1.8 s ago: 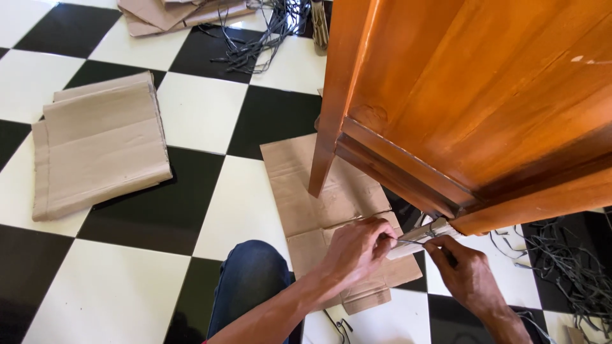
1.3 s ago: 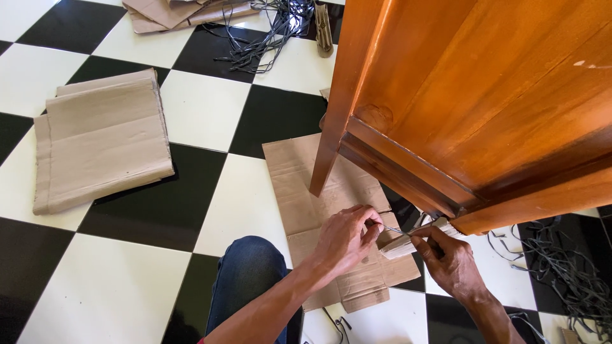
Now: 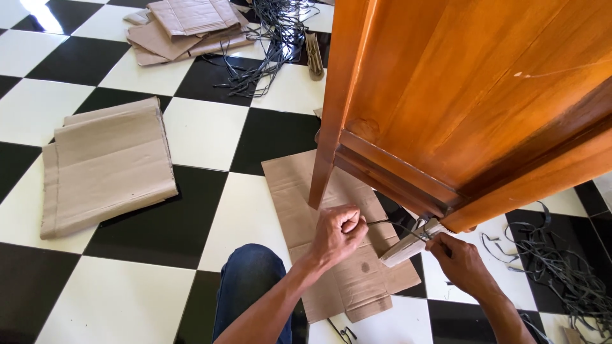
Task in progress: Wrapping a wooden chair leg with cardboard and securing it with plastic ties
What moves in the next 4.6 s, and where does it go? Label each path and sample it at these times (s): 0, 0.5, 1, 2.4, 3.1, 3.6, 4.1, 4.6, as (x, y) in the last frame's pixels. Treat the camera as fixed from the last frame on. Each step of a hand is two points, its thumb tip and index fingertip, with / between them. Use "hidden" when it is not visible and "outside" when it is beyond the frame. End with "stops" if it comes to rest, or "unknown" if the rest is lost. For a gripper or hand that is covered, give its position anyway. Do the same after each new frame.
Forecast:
black plastic tie: hidden (448, 258) (479, 269) (405, 237) (398, 234) (392, 232) (391, 243) (394, 234)
left hand: (362, 222)/(347, 233) (372, 225)/(357, 234) (337, 233)/(321, 241) (392, 230)/(395, 230) (380, 230)/(379, 230) (375, 236)/(376, 236) (375, 240)/(376, 239) (392, 248)/(388, 249)
right hand: (430, 248)/(430, 253) (469, 275)/(462, 277) (505, 303)/(497, 304) (412, 243)/(402, 245) (415, 261)/(413, 248) (416, 261)/(414, 255) (403, 250)/(402, 245) (402, 241)/(398, 237)

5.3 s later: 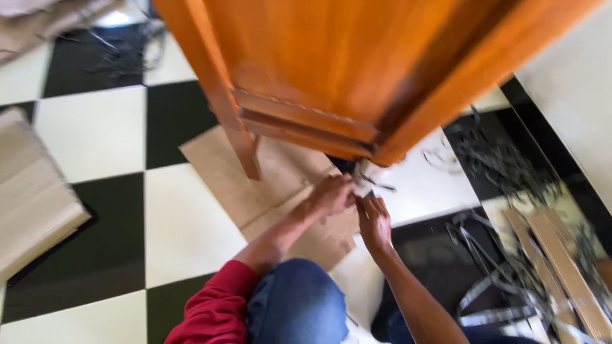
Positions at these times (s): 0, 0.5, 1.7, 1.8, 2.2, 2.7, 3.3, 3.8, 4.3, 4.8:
left hand: (352, 196)/(348, 195) (356, 190)/(349, 198) (329, 169)/(331, 174) (328, 167)/(330, 172) (356, 192)/(352, 190) (357, 188)/(356, 193) (359, 193)/(356, 190) (357, 194)/(357, 190) (356, 195)/(358, 189) (356, 189)/(357, 185)
right hand: (358, 204)/(356, 200) (360, 198)/(360, 197) (380, 196)/(375, 199) (383, 193)/(378, 196) (385, 193)/(376, 195) (376, 196)/(368, 197) (361, 197)/(365, 192) (369, 192)/(368, 189) (362, 187)/(366, 189) (355, 196)/(360, 187)

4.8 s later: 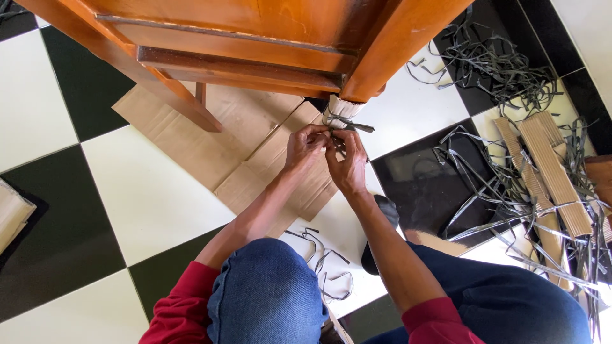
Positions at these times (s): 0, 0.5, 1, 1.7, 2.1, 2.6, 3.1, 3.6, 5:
black plastic tie: (331, 136) (335, 131) (354, 137) stops
black plastic tie: hidden hidden hidden (322, 241) (324, 238) (317, 194) (302, 202) (299, 223) (365, 175)
black plastic tie: hidden hidden hidden hidden hidden (310, 248) (318, 262) (303, 245) (309, 224)
left hand: (330, 135)/(331, 128) (326, 130)/(326, 130) (273, 171)/(268, 162) (56, 174)/(48, 156) (180, 212)/(184, 199) (213, 198)/(213, 188) (298, 212)/(299, 206) (280, 214)/(277, 213) (283, 169)/(272, 162)
right hand: (330, 144)/(333, 133) (350, 130)/(345, 136) (355, 177)/(358, 181) (310, 230)/(313, 232) (310, 252)/(316, 241) (311, 211)/(314, 210) (308, 208)/(308, 200) (321, 226)/(318, 225) (358, 174)/(351, 177)

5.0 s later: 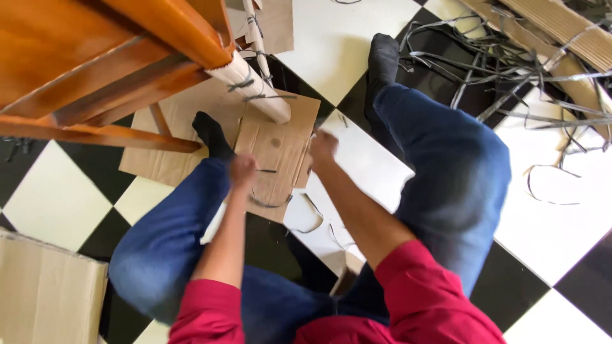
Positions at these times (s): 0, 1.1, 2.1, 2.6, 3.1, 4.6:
black plastic tie: (330, 126) (270, 98) (277, 133) (266, 123) (269, 124) (267, 117)
left hand: (258, 157)/(249, 155) (266, 112)/(259, 98) (261, 132)/(263, 134) (279, 135)/(281, 137) (271, 127)/(271, 129) (268, 123)/(266, 127)
right hand: (322, 128)/(319, 134) (275, 88)/(274, 88) (282, 120)/(275, 114) (274, 118)/(270, 120) (273, 126)/(268, 125) (268, 118)/(272, 119)

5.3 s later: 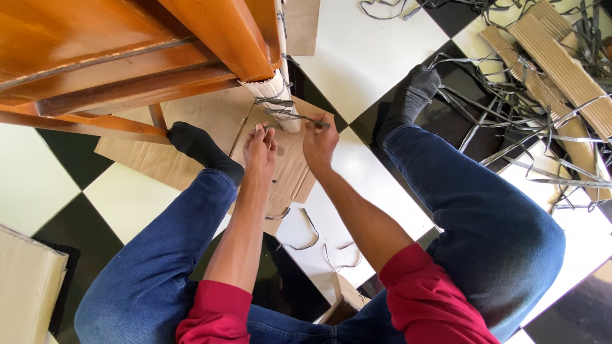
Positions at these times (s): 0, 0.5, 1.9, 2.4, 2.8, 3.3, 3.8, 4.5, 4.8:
left hand: (257, 125)/(262, 126) (247, 119)/(250, 120) (282, 119)/(281, 122) (283, 117)/(284, 126) (282, 120)/(283, 131) (286, 123)/(285, 129) (281, 126)/(281, 129) (280, 126)/(278, 126) (274, 126)/(272, 127)
right hand: (307, 120)/(308, 120) (310, 108)/(311, 112) (298, 119)/(298, 122) (289, 129)/(285, 131) (283, 129)/(282, 136) (290, 124)/(288, 129) (292, 120)/(291, 128) (296, 120)/(293, 128) (301, 120)/(295, 127)

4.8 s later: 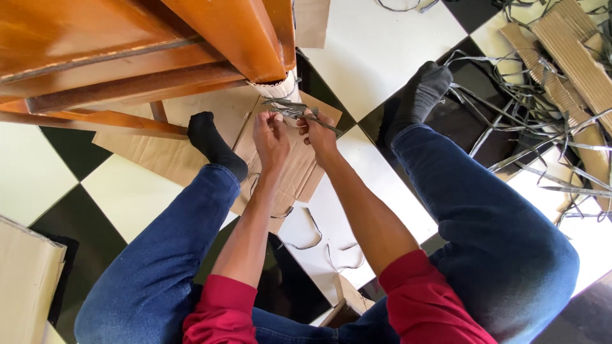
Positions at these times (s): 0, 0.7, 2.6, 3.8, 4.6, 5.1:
black plastic tie: (253, 186) (264, 180) (393, 163) (303, 124) (276, 133) (287, 138)
left hand: (280, 117)/(278, 118) (281, 188)/(274, 184) (300, 151)/(295, 141) (292, 131)/(297, 129) (293, 134)/(297, 132) (292, 142)/(296, 140)
right hand: (309, 112)/(302, 119) (323, 175)/(322, 176) (386, 127)/(383, 135) (313, 135)/(314, 136) (292, 140)/(294, 142) (298, 134)/(295, 128)

